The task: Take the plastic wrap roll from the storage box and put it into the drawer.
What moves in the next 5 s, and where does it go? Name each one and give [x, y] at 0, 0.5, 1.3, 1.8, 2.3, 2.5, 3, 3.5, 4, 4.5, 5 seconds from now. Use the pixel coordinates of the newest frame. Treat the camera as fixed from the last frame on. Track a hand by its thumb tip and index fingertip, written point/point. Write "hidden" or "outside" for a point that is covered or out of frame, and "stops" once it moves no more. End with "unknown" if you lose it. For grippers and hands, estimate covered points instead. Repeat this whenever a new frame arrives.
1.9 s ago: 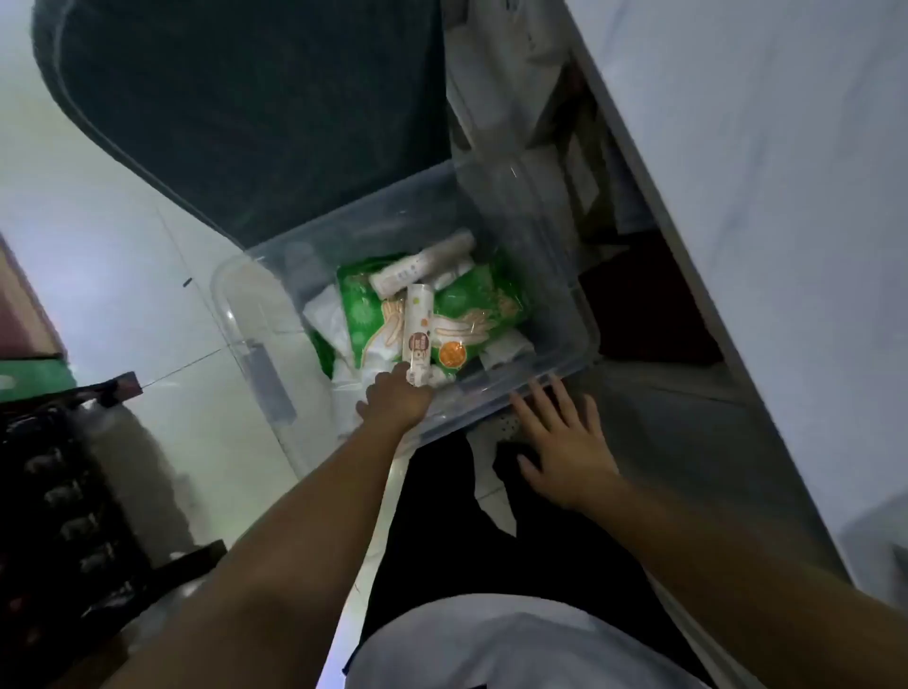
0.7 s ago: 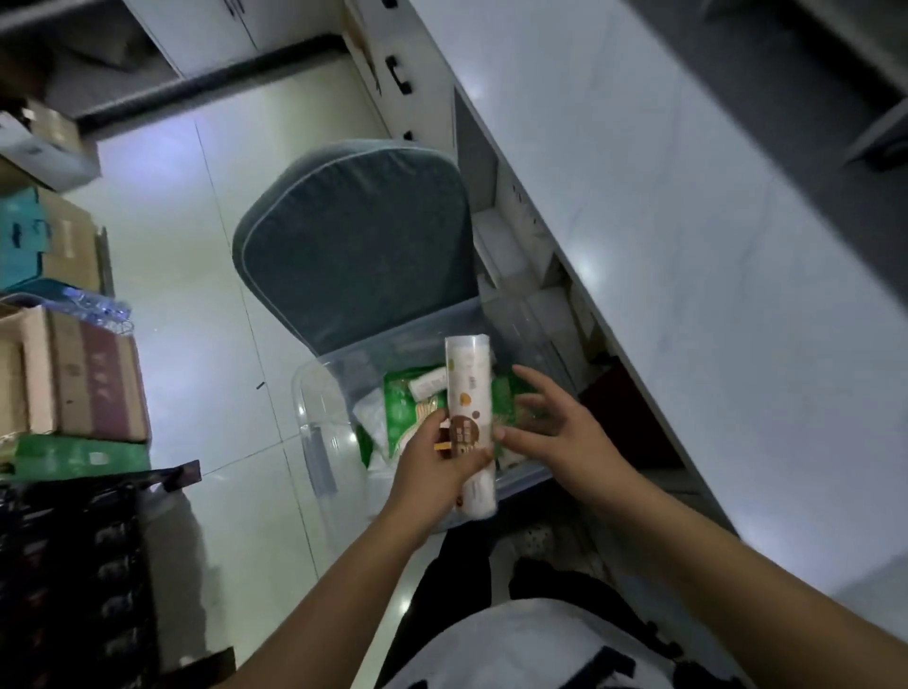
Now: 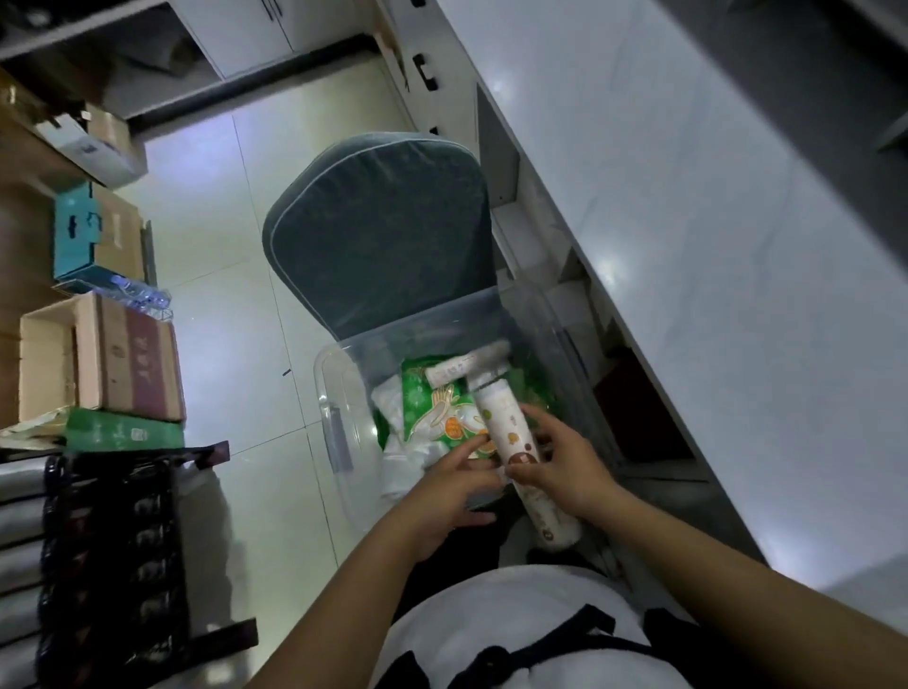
plastic wrap roll with printed label: [522, 457] [543, 467] [549, 449] [652, 574] hidden hidden hidden outside outside outside outside
plastic wrap roll with printed label: [467, 364] [467, 364] [478, 359] [526, 475] outside outside hidden outside outside hidden outside
left hand: [507, 481]/[497, 436] [469, 422]/[463, 408] [462, 375]/[465, 358] [531, 505]/[518, 444] outside outside outside outside outside outside outside
right hand: [511, 472]/[510, 406] [532, 492]/[524, 430] [538, 479]/[540, 430] [622, 577]/[670, 508] outside unknown

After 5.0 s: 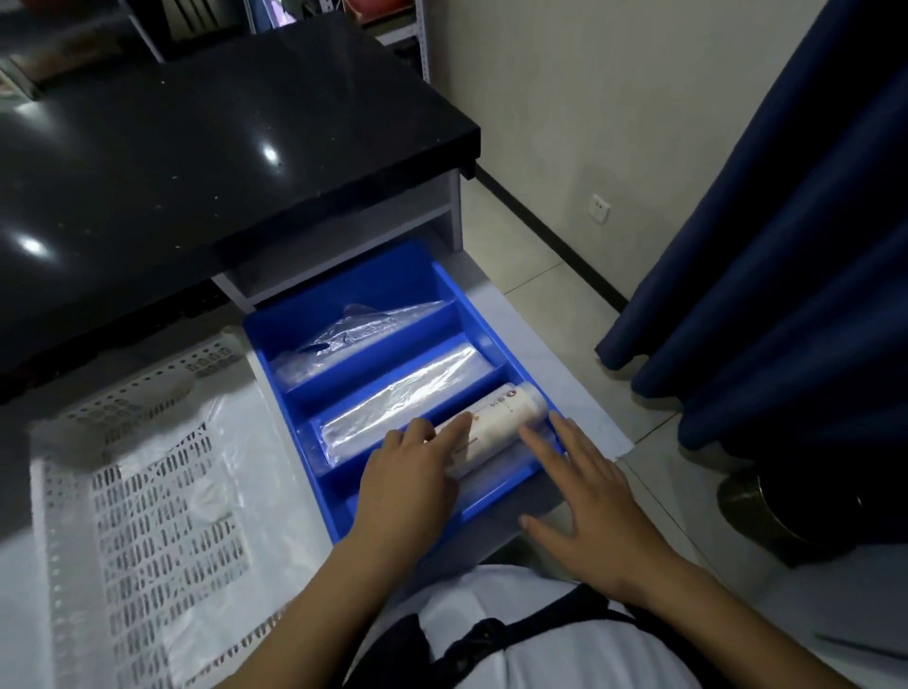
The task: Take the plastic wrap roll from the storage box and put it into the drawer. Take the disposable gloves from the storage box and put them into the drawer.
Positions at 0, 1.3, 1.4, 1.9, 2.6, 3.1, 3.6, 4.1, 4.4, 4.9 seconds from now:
plastic wrap roll with printed label: [480, 433] [450, 455] [454, 452] [465, 450] [457, 552] hidden hidden hidden hidden hidden
left hand: [454, 459]/[466, 400] [357, 434]/[412, 452] [368, 437]/[416, 452] [369, 448]/[385, 449] outside outside outside outside outside outside
right hand: [515, 514]/[529, 424] [449, 462]/[447, 393] [447, 462]/[445, 395] [457, 461]/[446, 415] outside outside outside outside outside outside

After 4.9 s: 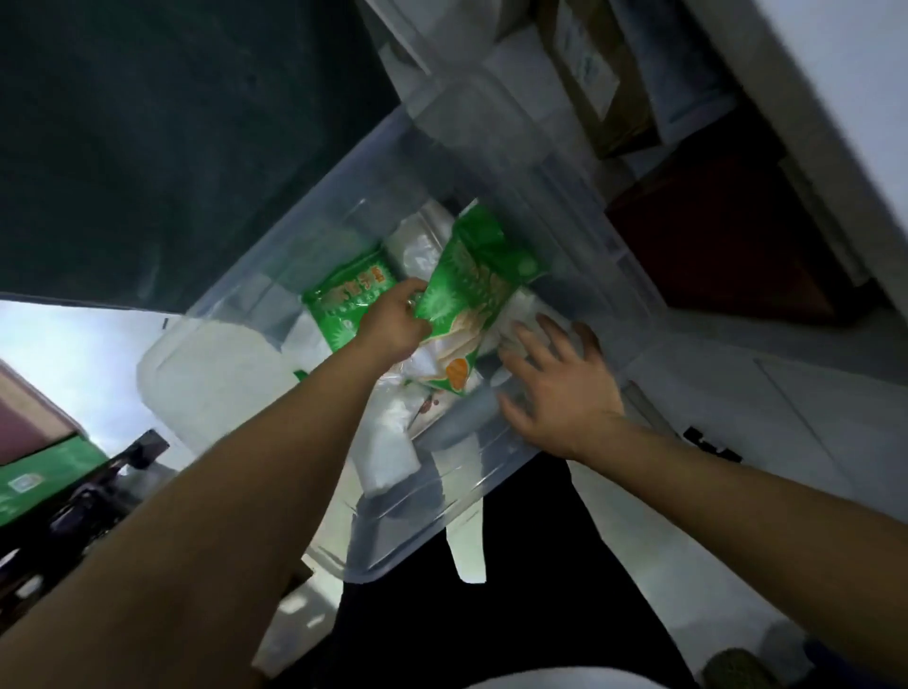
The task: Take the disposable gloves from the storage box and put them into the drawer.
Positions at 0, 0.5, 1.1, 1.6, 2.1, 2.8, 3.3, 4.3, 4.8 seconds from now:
green pack of disposable gloves: [465, 298] [345, 367] [377, 357] [477, 346] [512, 331] outside hidden hidden hidden
green pack of disposable gloves: [353, 301] [353, 301] [353, 301] [353, 301] [386, 329] [430, 191] outside outside outside
left hand: [426, 332]/[432, 295] [322, 466]/[286, 404] [370, 442]/[342, 396] [356, 391]/[327, 374] [364, 372]/[357, 356] [415, 441]/[360, 268] unknown
right hand: [504, 398]/[509, 354] [427, 336]/[410, 332] [437, 380]/[382, 314] [506, 372]/[480, 326] [545, 367]/[525, 316] outside unknown

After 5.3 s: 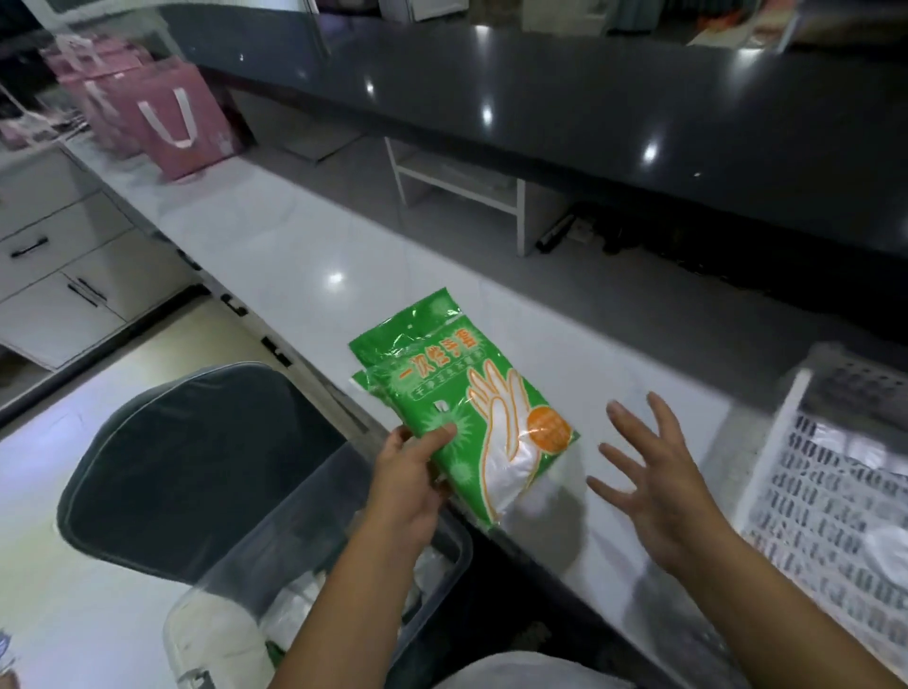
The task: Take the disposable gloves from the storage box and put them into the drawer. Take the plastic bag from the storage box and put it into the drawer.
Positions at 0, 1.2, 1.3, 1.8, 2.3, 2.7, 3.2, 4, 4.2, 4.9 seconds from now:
green pack of disposable gloves: [447, 422] hidden hidden hidden outside outside outside outside outside hidden
green pack of disposable gloves: [465, 405] outside outside outside outside outside outside outside outside hidden
left hand: [459, 434]/[445, 414] outside outside outside outside outside outside outside outside outside

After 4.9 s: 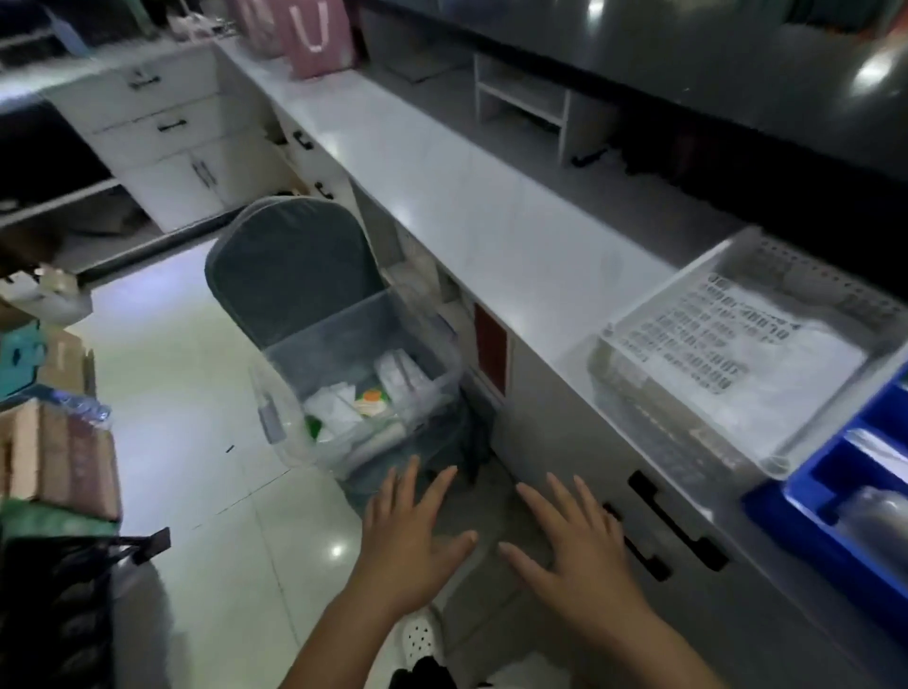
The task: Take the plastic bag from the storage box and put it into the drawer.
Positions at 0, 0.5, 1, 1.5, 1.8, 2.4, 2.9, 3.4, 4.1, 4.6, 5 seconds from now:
folded bundle of white plastic bags: [335, 408] [335, 408] [335, 408] [335, 408] [338, 413] [343, 390] [321, 385] [311, 398] [250, 343] [212, 360] [194, 361]
folded bundle of white plastic bags: [406, 384] [406, 384] [406, 384] [406, 384] [406, 384] [406, 384] [403, 383] [402, 379] [268, 303] [226, 350] [199, 350]
left hand: [474, 525]/[450, 458] [319, 473]/[301, 431] [307, 407]/[292, 389] [342, 405]/[330, 404] [335, 409]/[328, 421] [343, 386]/[335, 385] [318, 388]/[311, 381] [308, 400]/[301, 395] [244, 336]/[244, 326] [216, 362]/[203, 343] [203, 361]/[202, 346]
right hand: [499, 540]/[513, 478] [364, 456]/[389, 421] [378, 388]/[391, 371] [395, 395]/[401, 386] [397, 394]/[402, 382] [396, 396]/[401, 383] [390, 386]/[414, 373] [398, 376]/[398, 379] [275, 296]/[267, 292] [233, 349]/[237, 338] [202, 370]/[206, 350]

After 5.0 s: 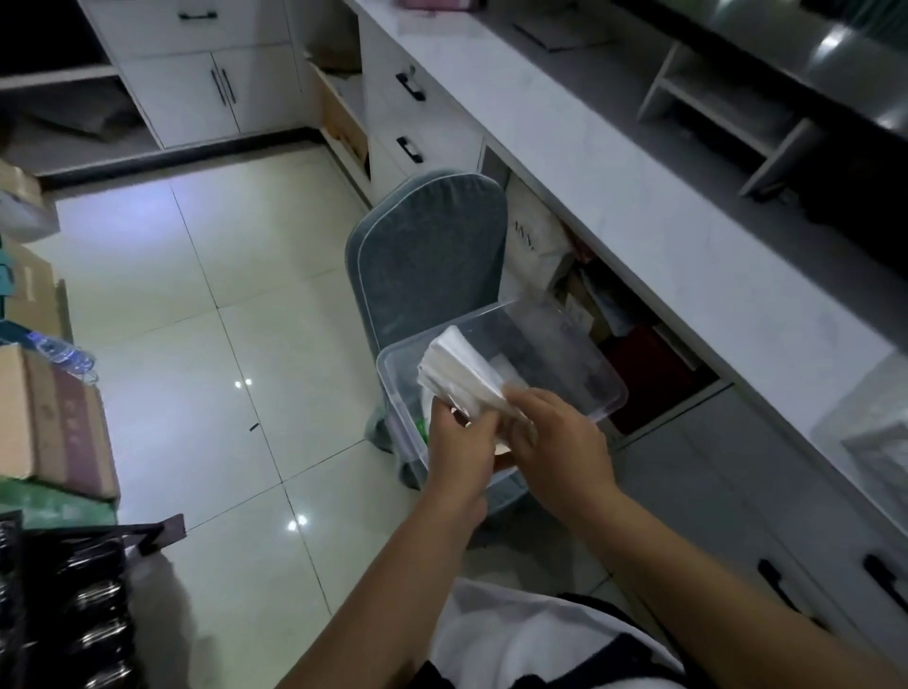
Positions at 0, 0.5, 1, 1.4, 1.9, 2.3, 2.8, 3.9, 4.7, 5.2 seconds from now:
folded bundle of white plastic bags: [471, 398] [533, 409] [715, 427] outside outside outside outside outside outside outside
folded bundle of white plastic bags: [485, 386] [537, 396] [717, 412] outside outside outside outside outside outside outside
left hand: [500, 405]/[472, 376] [538, 413]/[518, 381] [698, 404]/[679, 369] outside outside outside outside outside outside outside
right hand: [509, 420]/[500, 390] [560, 455]/[546, 415] [852, 498]/[797, 486] outside outside outside outside outside outside outside

